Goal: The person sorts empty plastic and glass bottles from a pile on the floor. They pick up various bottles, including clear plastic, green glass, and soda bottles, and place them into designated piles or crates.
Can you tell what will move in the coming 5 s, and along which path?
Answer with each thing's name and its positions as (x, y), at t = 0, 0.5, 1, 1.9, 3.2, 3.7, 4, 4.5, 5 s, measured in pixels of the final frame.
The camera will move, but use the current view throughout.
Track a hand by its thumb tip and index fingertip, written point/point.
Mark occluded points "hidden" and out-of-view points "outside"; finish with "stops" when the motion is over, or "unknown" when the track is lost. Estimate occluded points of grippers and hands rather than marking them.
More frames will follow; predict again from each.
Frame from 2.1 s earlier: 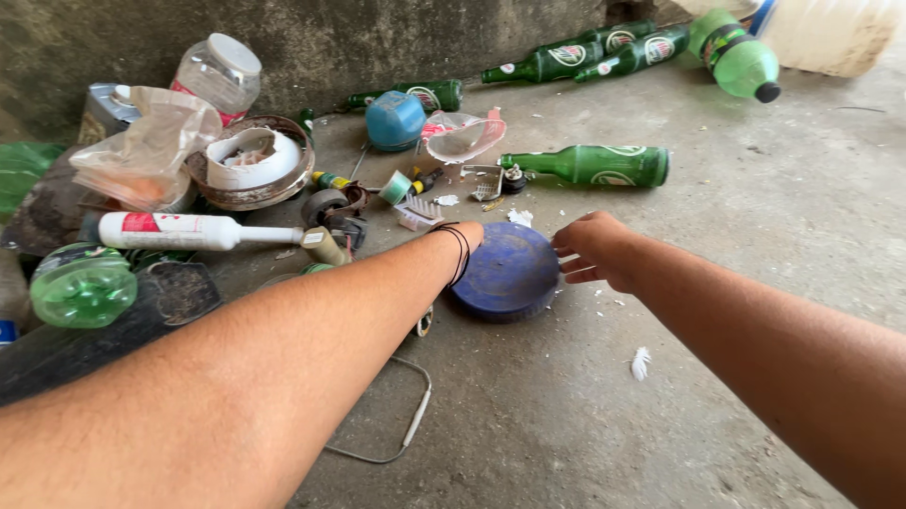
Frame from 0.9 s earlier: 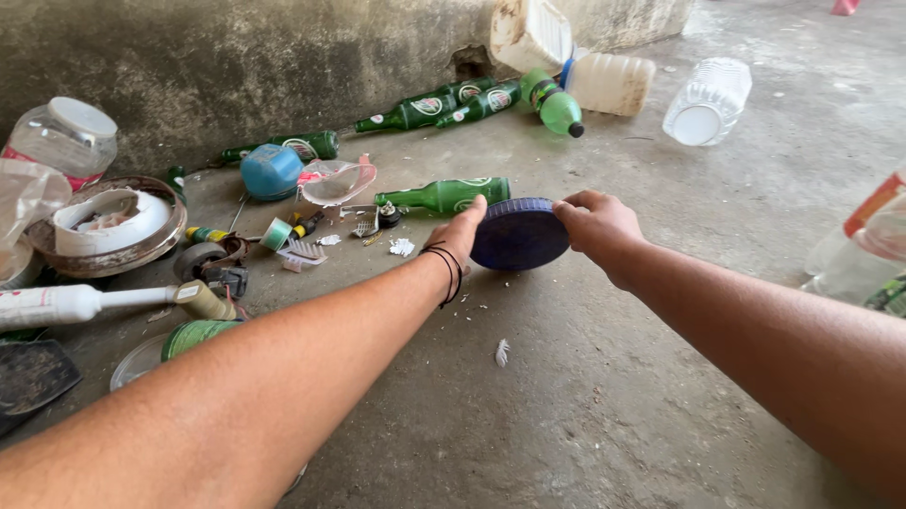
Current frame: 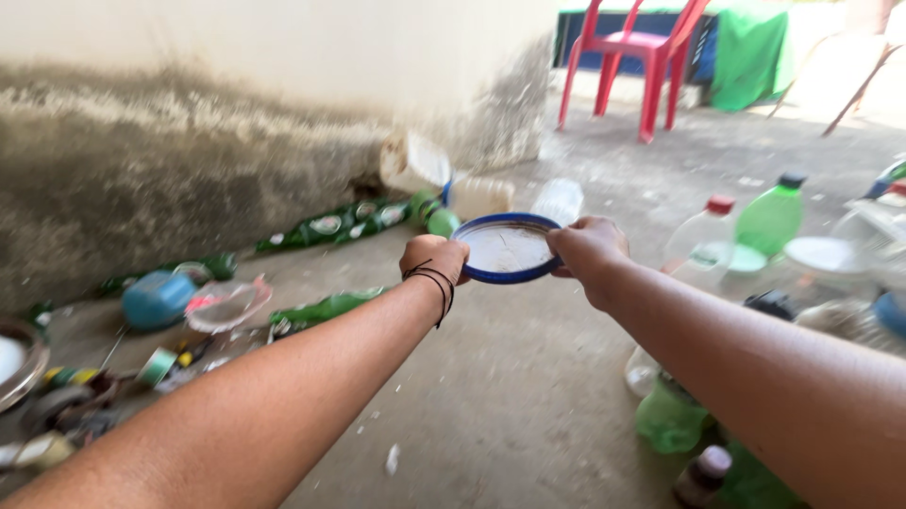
round blue plastic lid: (507, 247) (694, 142) outside outside outside outside outside hidden hidden
left hand: (463, 252)/(463, 257) (603, 158)/(593, 163) outside/(874, 94) outside outside outside outside outside (685, 194)/(652, 152)
right hand: (556, 243)/(556, 245) (718, 154)/(714, 167) outside outside outside outside outside outside (717, 211)/(715, 171)

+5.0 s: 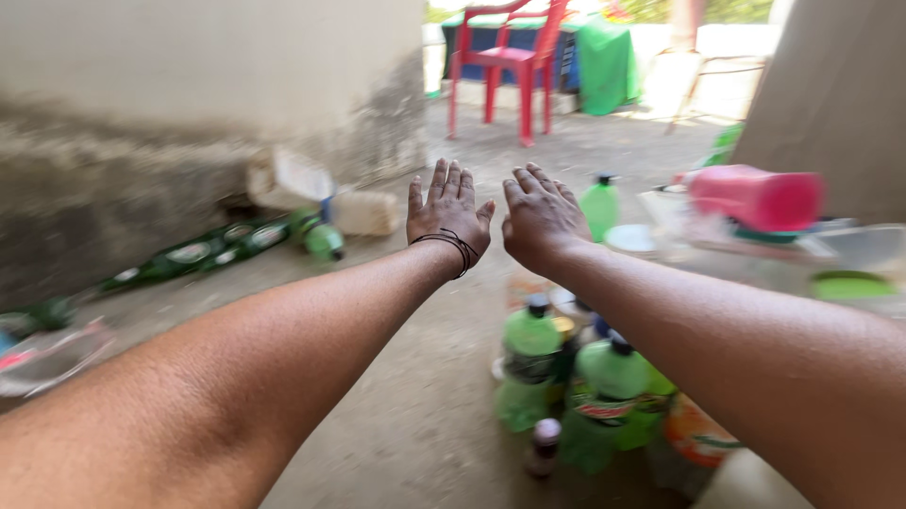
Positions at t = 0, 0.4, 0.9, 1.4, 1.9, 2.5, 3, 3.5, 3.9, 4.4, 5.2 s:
green glass soda bottle: hidden (164, 342) (164, 342) (164, 342) (164, 342) (212, 337) (208, 333) (136, 293) outside outside outside
left hand: (488, 203)/(463, 167) (314, 252)/(288, 220) (137, 293)/(108, 274) (70, 329)/(50, 320) (73, 344)/(58, 334) (179, 341)/(176, 346) (192, 325)/(192, 333) (114, 286)/(121, 304) outside outside outside
right hand: (512, 216)/(511, 181) (343, 253)/(340, 220) (176, 283)/(170, 259) (69, 335)/(78, 311) (135, 333)/(114, 322) (219, 353)/(203, 329) (209, 347)/(211, 329) (117, 303)/(138, 295) outside outside outside

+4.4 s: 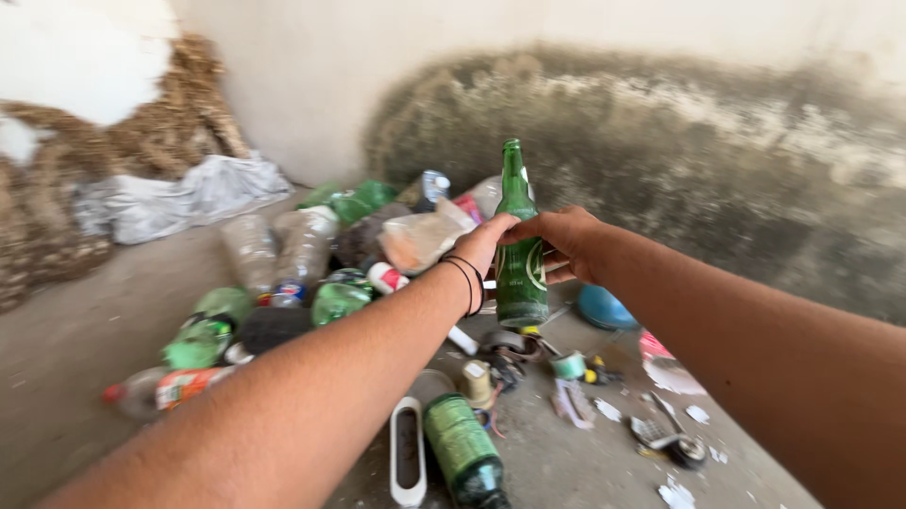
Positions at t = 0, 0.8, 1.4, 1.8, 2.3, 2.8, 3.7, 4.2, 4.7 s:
green glass soda bottle: (520, 245) (355, 235) outside hidden hidden hidden hidden hidden hidden
left hand: (515, 220)/(518, 236) (359, 193)/(375, 217) outside outside unknown
right hand: (507, 236)/(519, 240) (354, 219)/(366, 224) outside outside unknown

